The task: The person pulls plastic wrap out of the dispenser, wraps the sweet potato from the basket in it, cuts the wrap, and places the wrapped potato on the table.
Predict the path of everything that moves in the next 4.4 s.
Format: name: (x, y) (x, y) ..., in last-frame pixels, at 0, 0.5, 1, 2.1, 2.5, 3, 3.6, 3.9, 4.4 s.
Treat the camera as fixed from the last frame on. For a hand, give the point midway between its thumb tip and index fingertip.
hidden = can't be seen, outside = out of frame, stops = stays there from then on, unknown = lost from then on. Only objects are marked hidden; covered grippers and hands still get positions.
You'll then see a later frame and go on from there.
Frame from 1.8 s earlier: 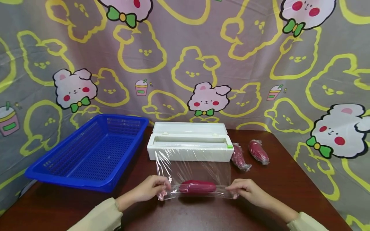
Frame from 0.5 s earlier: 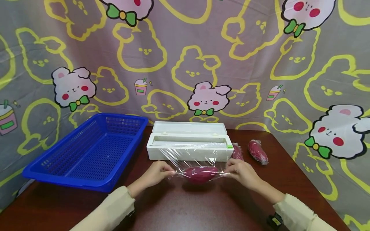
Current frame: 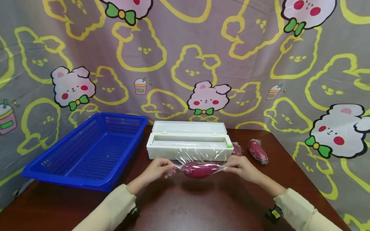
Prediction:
purple sweet potato in plastic wrap: (200, 169) (201, 164) (201, 160) (197, 162) (198, 164) stops
left hand: (175, 169) (176, 159) (180, 161) (183, 159) (184, 162) (183, 162) (185, 156) (201, 149) (226, 145)
right hand: (222, 170) (218, 163) (216, 162) (209, 163) (209, 167) (211, 159) (225, 147) stops

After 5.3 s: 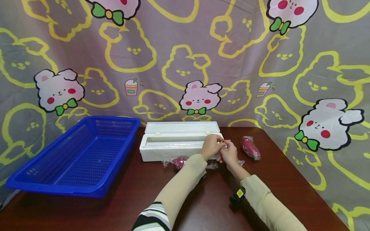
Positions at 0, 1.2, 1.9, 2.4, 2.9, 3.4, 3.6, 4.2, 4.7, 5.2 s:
left hand: (225, 143) (224, 144) (221, 145) (222, 144) (221, 144) (222, 144) (221, 143) (221, 144) (217, 145) (214, 145)

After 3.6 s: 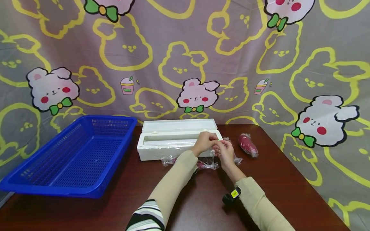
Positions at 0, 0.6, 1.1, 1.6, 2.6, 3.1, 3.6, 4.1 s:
left hand: (218, 141) (219, 142) (215, 143) (212, 144) (211, 145) (209, 145) (209, 145) (213, 144)

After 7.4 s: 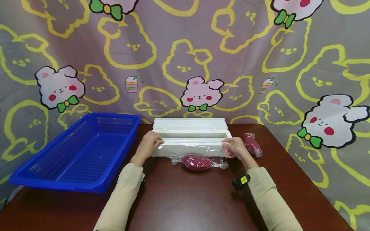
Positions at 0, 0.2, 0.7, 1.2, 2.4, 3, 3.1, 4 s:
purple sweet potato in plastic wrap: (197, 162) (197, 162) (197, 162) (197, 162) (199, 163) (200, 166) (200, 166) (200, 184)
left hand: (161, 142) (152, 141) (154, 138) (165, 141) (195, 149) (191, 167) (191, 167) (187, 182)
right hand: (223, 144) (223, 144) (223, 141) (223, 157) (207, 155) (203, 169) (204, 170) (216, 188)

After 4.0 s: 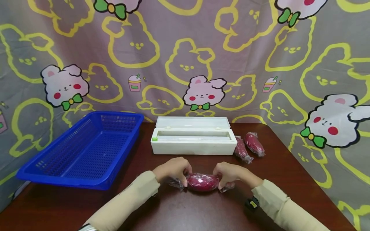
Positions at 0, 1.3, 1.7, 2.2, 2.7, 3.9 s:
purple sweet potato in plastic wrap: (202, 182) (201, 167) (202, 170) (205, 173) (215, 174) (234, 169)
left hand: (189, 181) (191, 162) (193, 167) (197, 169) (196, 165) (200, 170)
right hand: (218, 186) (210, 170) (211, 171) (214, 178) (224, 179) (237, 175)

